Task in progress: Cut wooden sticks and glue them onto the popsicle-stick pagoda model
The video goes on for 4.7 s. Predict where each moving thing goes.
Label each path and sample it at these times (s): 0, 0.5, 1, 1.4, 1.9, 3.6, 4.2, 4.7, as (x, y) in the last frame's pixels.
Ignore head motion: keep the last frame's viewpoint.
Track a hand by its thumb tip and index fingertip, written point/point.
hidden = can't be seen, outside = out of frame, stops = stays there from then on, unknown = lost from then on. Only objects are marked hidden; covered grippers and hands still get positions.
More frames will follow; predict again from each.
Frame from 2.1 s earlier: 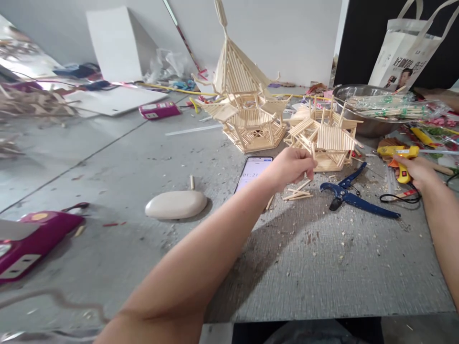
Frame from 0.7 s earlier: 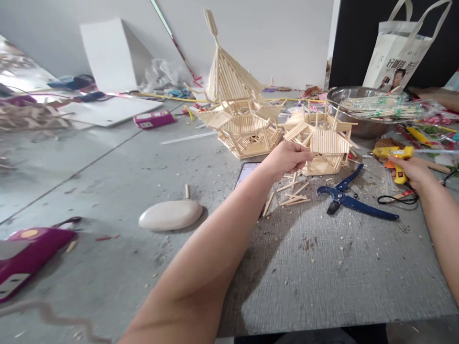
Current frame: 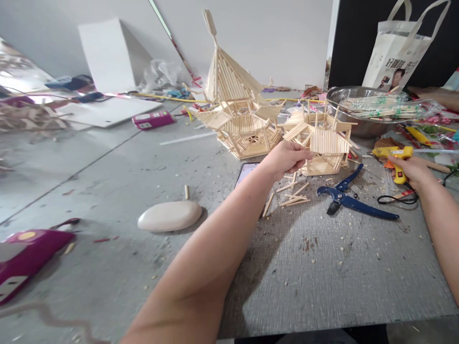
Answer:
short wooden stick: (315, 155) (315, 155) (315, 155) (316, 154) (316, 154) (316, 160) (327, 177) (332, 190)
left hand: (315, 154)/(308, 160) (315, 154)/(308, 160) (314, 153)/(308, 159) (313, 154)/(308, 159) (314, 153)/(308, 159) (318, 172)/(308, 175) (324, 189)/(316, 195) (330, 200)/(330, 204)

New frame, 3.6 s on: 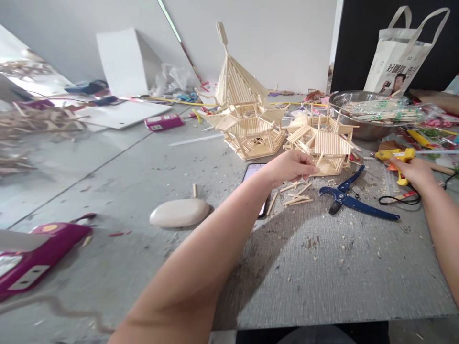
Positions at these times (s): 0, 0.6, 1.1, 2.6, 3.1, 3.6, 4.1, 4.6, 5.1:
blue pipe cutter: (345, 199) (345, 199) (345, 199) (399, 134) (408, 127) (409, 128) (410, 128) (411, 126) (405, 124)
short wooden stick: (318, 161) (328, 177) (334, 190) (371, 257) hidden hidden hidden (406, 292) (334, 186)
left hand: (320, 172)/(311, 174) (326, 189)/(318, 194) (332, 199)/(331, 203) (361, 263)/(358, 269) outside outside/(391, 341) (343, 202)/(343, 207) (398, 295)/(395, 285) (333, 189)/(334, 192)

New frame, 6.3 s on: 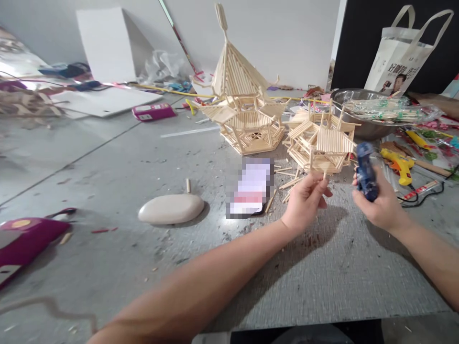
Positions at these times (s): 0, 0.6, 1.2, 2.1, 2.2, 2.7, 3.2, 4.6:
blue pipe cutter: (366, 174) (340, 184) stops
short wooden stick: (324, 176) (324, 184) stops
left hand: (329, 182)/(329, 185) (329, 188)/(330, 185) (329, 189)/(331, 190) (331, 191)/(329, 198) (331, 191)/(329, 198) (331, 191)/(328, 199) (330, 191)/(327, 206) (330, 191)/(328, 205)
right hand: (351, 193)/(351, 176) (346, 199)/(341, 179) (345, 200)/(341, 182) (346, 200)/(344, 192) (346, 200)/(345, 193) (347, 199)/(342, 187) (347, 200)/(345, 191) (347, 201)/(342, 185)

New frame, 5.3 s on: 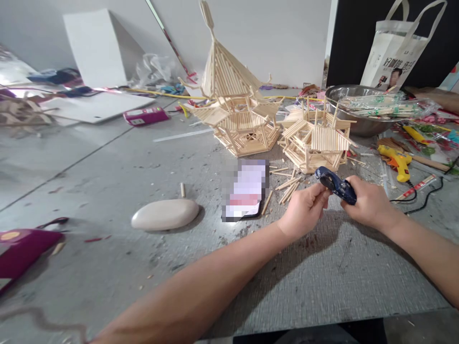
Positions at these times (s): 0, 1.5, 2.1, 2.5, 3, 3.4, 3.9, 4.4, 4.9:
blue pipe cutter: (337, 184) (364, 177) (356, 164) (340, 178) (336, 183) (336, 184) (335, 184) (370, 157) (355, 167)
short wooden stick: (325, 188) (305, 167) (312, 170) (321, 177) (319, 186) (318, 186) (319, 187) (313, 166) (313, 149)
left hand: (328, 193)/(325, 208) (308, 172)/(311, 177) (316, 175)/(318, 181) (325, 185)/(325, 195) (327, 191)/(327, 201) (327, 192)/(327, 201) (328, 191)/(327, 201) (320, 172)/(318, 182) (315, 149)/(308, 159)
right hand: (345, 198)/(344, 188) (371, 178)/(347, 170) (362, 177)/(356, 149) (346, 192)/(340, 165) (346, 197)/(338, 174) (346, 198)/(338, 178) (345, 199)/(337, 179) (364, 175)/(361, 156) (356, 183)/(351, 162)

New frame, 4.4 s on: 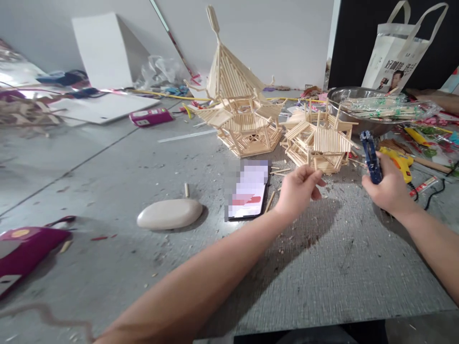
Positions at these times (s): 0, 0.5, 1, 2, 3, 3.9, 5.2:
blue pipe cutter: (372, 159) (357, 168) (354, 169) (353, 171) (346, 175) (340, 182) (338, 185)
short wooden stick: (316, 167) (315, 150) (313, 144) (312, 140) (330, 174) (324, 184) (328, 190)
left hand: (322, 173)/(321, 182) (317, 150)/(311, 160) (317, 146)/(311, 159) (312, 143)/(313, 155) (331, 185)/(324, 190) (332, 190)/(328, 197) (332, 191)/(327, 201)
right hand: (365, 176)/(363, 157) (357, 184)/(353, 164) (355, 185)/(350, 166) (355, 186)/(349, 166) (350, 190)/(345, 168) (348, 196)/(340, 177) (347, 198)/(343, 185)

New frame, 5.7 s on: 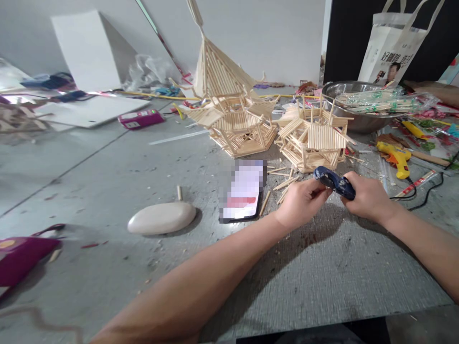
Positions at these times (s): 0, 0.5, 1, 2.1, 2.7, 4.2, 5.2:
blue pipe cutter: (336, 182) (336, 180) (335, 181) (341, 179) (340, 176) (336, 182) (343, 175)
short wooden stick: (325, 187) (324, 186) (322, 187) (327, 181) (323, 177) (325, 189) (321, 170)
left hand: (328, 190)/(324, 200) (328, 188)/(329, 194) (324, 190)/(328, 199) (329, 188)/(327, 201) (324, 184)/(323, 197) (327, 191)/(326, 205) (319, 168)/(314, 176)
right hand: (345, 195)/(343, 187) (345, 192)/(342, 181) (345, 193)/(340, 176) (348, 197)/(340, 189) (351, 189)/(342, 169) (346, 194)/(344, 183) (349, 186)/(344, 167)

